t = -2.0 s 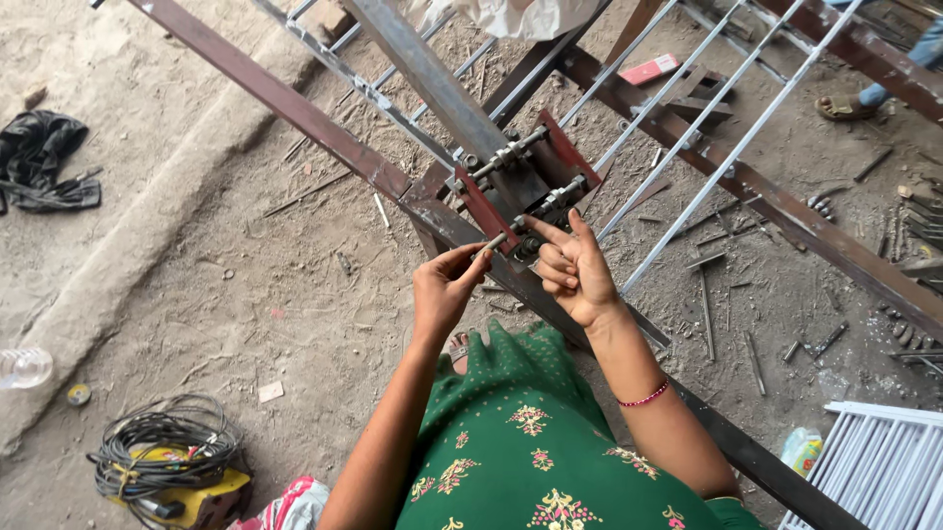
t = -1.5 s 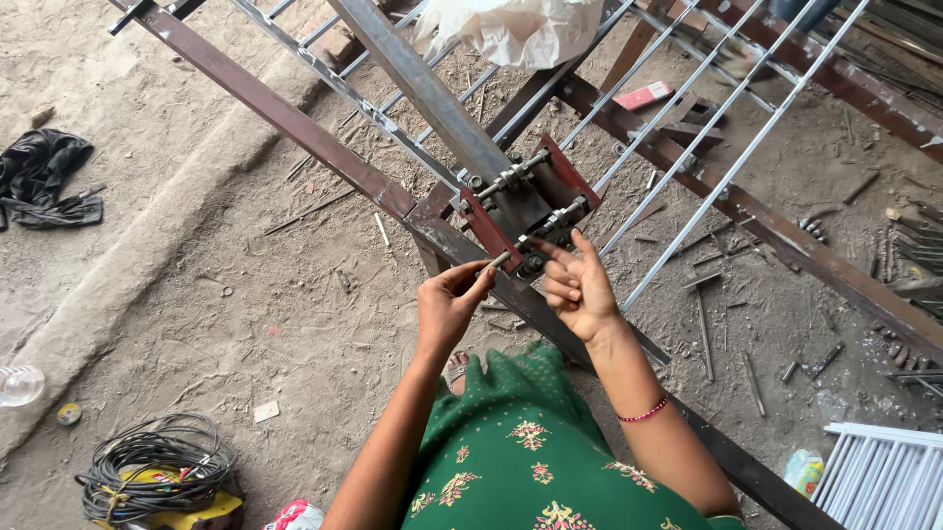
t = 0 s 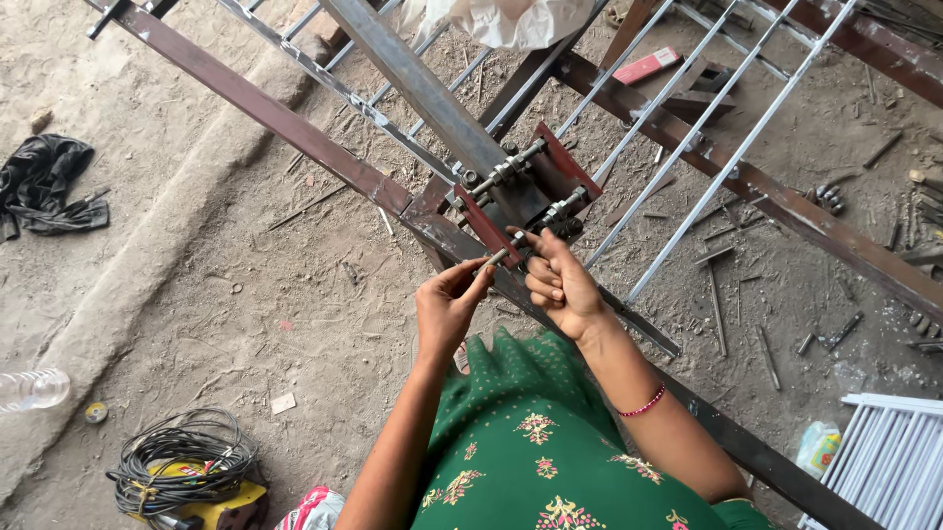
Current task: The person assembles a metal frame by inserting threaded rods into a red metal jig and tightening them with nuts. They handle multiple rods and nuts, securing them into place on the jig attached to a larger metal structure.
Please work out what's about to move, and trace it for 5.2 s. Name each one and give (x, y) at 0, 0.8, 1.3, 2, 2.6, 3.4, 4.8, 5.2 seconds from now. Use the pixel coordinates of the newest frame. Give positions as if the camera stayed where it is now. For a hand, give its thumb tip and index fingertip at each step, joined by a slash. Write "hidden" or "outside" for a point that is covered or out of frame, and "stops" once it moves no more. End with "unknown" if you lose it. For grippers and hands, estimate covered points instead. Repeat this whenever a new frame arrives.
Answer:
threaded metal rod: (495, 258) (512, 247) (516, 243) (517, 247) (518, 248) (531, 243) (521, 231) (525, 224)
left hand: (489, 271)/(488, 259) (487, 270)/(489, 255) (493, 267)/(496, 224) (496, 268)/(511, 236) (498, 266)/(511, 240) (502, 264)/(513, 237) (498, 254)/(511, 224) (492, 255)/(505, 218)
right hand: (548, 233)/(513, 233) (545, 233)/(530, 230) (547, 229)/(530, 234) (555, 234)/(567, 257) (559, 239)/(569, 257) (551, 241)/(545, 242) (552, 219)/(558, 231) (550, 209)/(561, 226)

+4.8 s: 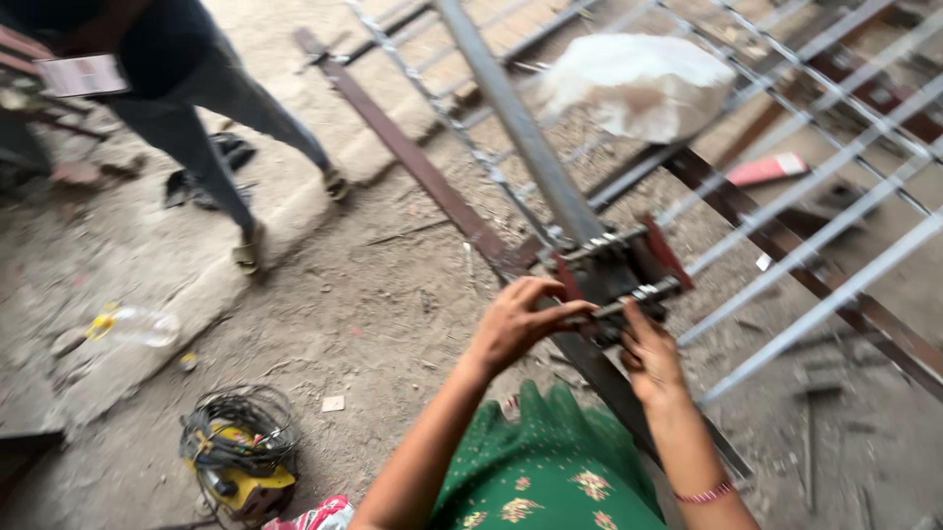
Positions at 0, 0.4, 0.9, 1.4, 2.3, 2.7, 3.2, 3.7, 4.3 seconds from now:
threaded metal rod: (598, 312) (604, 306) (594, 317) (571, 328) (561, 317) (562, 317) (559, 316) stops
left hand: (572, 328)/(591, 304) (566, 327)/(586, 297) (575, 341)/(581, 306) (558, 339)/(556, 301) (554, 327)/(551, 306) (553, 327)/(550, 307) (552, 328)/(550, 309) (550, 324)/(549, 309) (550, 319)/(543, 303)
right hand: (632, 307)/(635, 320) (631, 297)/(639, 317) (620, 315)/(621, 323) (609, 318)/(607, 325) (619, 317)/(610, 299) (616, 306)/(618, 307) (615, 307)/(613, 303) stops

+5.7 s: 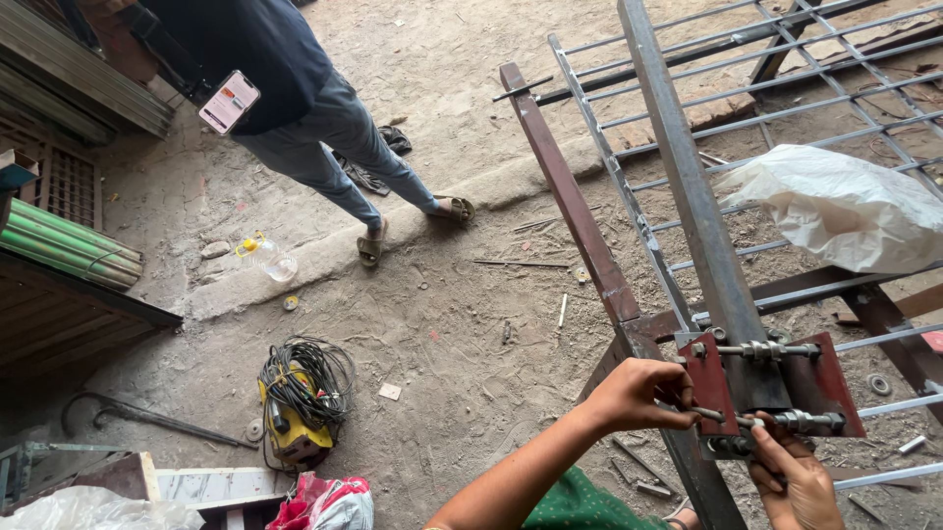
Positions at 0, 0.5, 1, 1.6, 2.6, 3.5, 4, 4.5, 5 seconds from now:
threaded metal rod: (706, 414) (708, 416) (712, 416) (708, 416) (705, 412) (713, 431) (703, 449) (701, 451) (715, 455)
steel hex nut: (757, 423) (756, 424) (754, 426) hidden hidden hidden hidden hidden (757, 477)
small bunch of steel nuts: hidden hidden hidden hidden hidden (784, 520) (744, 521) (762, 506) (781, 519)
left hand: (692, 420)/(684, 404) (692, 423)/(685, 404) (695, 413)/(696, 396) (706, 402)/(701, 404) (699, 389)/(682, 417) (689, 412)/(663, 425) (670, 425)/(664, 447) (674, 443)/(674, 438) (695, 448)/(693, 439)
right hand: (763, 435)/(756, 420) (757, 425)/(757, 430) (761, 444)/(759, 419) (760, 436)/(750, 418) (778, 430)/(763, 424) outside/(798, 491) (760, 501)/(738, 498) (783, 486)/(740, 465) (770, 490)/(742, 459)

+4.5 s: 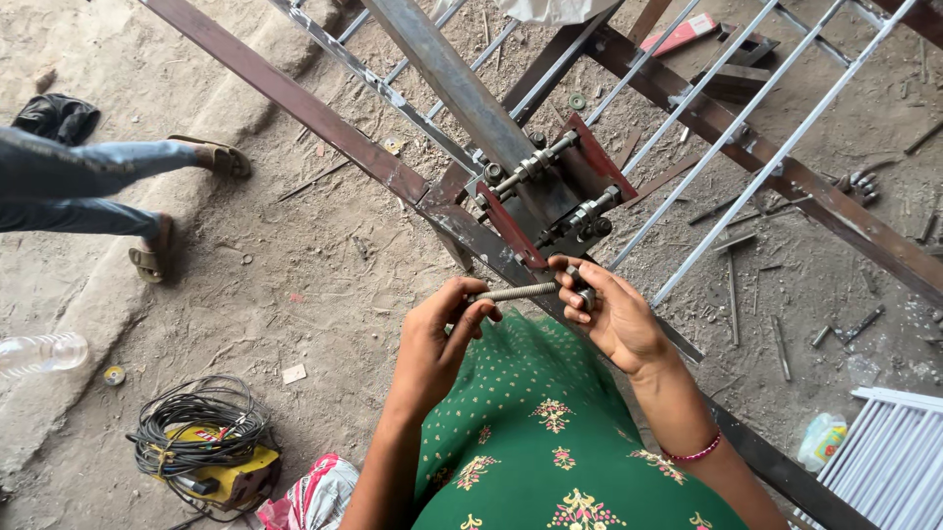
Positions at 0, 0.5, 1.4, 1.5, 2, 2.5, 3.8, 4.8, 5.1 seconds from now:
threaded metal rod: (513, 293) (527, 285) (553, 307) (556, 311) (561, 308) (573, 324) (585, 325) (587, 334) (584, 337)
steel hex nut: hidden (567, 277) (592, 300) (595, 304) (602, 307) (611, 325) (617, 325) (615, 335) (611, 340)
small bunch of steel nuts: (584, 291) (598, 296) (628, 306) (630, 309) (643, 313) hidden hidden hidden hidden
left hand: (488, 303)/(488, 295) (504, 297)/(501, 287) (528, 318)/(519, 303) (533, 321)/(524, 304) (531, 317)/(527, 306) (544, 331)/(539, 325) (559, 328)/(555, 331) (563, 337)/(560, 342) (560, 339)/(557, 342)
right hand: (590, 266)/(557, 267) (578, 283)/(552, 267) (591, 315)/(586, 296) (597, 313)/(594, 308) (600, 331)/(600, 289) (615, 309)/(629, 324) (644, 314)/(642, 328) (639, 320)/(644, 329) (619, 349)/(619, 327)

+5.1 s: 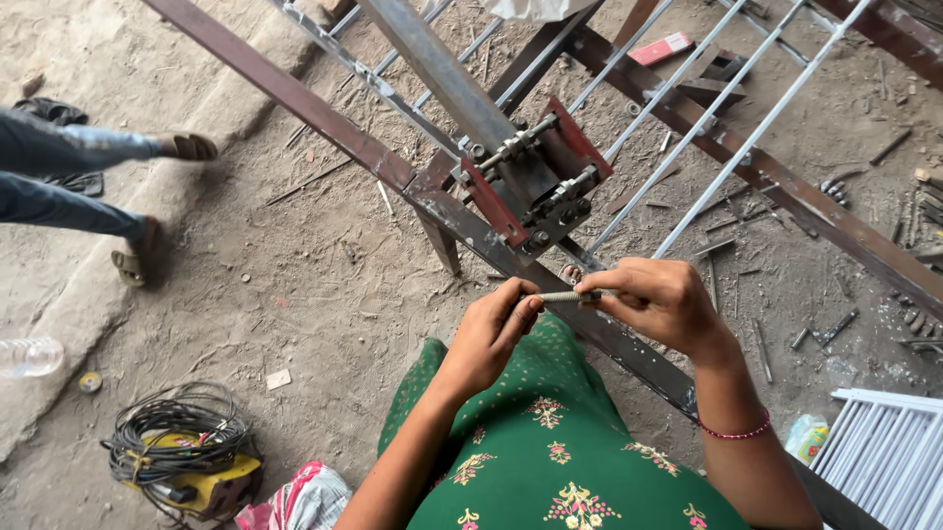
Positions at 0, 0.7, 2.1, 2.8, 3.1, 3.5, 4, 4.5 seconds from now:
threaded metal rod: (560, 297) (560, 294) (551, 292) (550, 285) (546, 283) (560, 275) (583, 258) (550, 246)
steel hex nut: (585, 297) (582, 291) (566, 291) (559, 285) (556, 282) (568, 275) (592, 257) (562, 249)
left hand: (536, 298)/(534, 305) (535, 296)/(533, 303) (520, 299)/(530, 285) (515, 291)/(525, 280) (515, 289)/(525, 278) (529, 278)/(538, 268) (553, 264)/(559, 254) (515, 240)/(537, 218)
right hand: (593, 304)/(593, 287) (590, 305)/(587, 267) (575, 305)/(577, 281) (571, 293)/(585, 273) (563, 290)/(575, 274) (578, 283)/(578, 263) (602, 264)/(611, 247) (574, 254)/(581, 258)

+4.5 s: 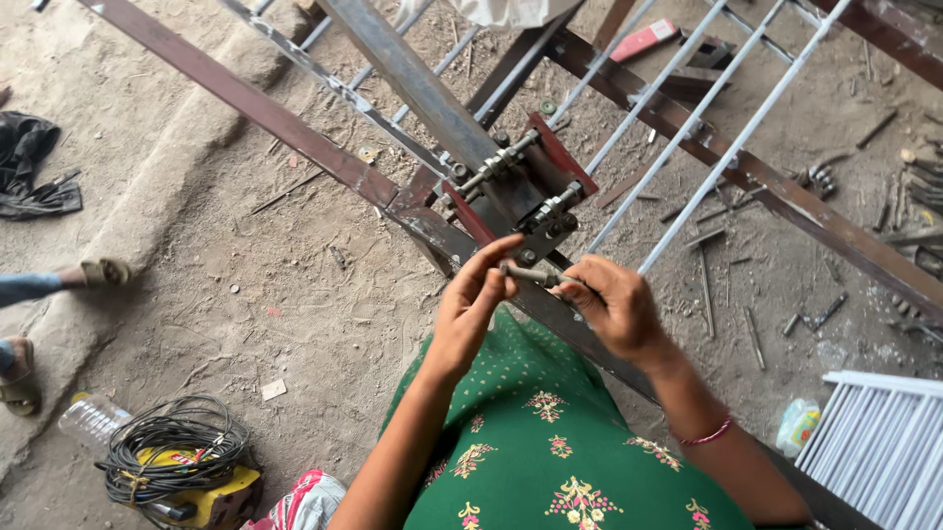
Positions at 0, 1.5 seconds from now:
threaded metal rod: (536, 275) (535, 196)
left hand: (501, 273)/(523, 247) (489, 231)/(514, 193)
right hand: (560, 284)/(568, 285) (579, 206)/(572, 233)

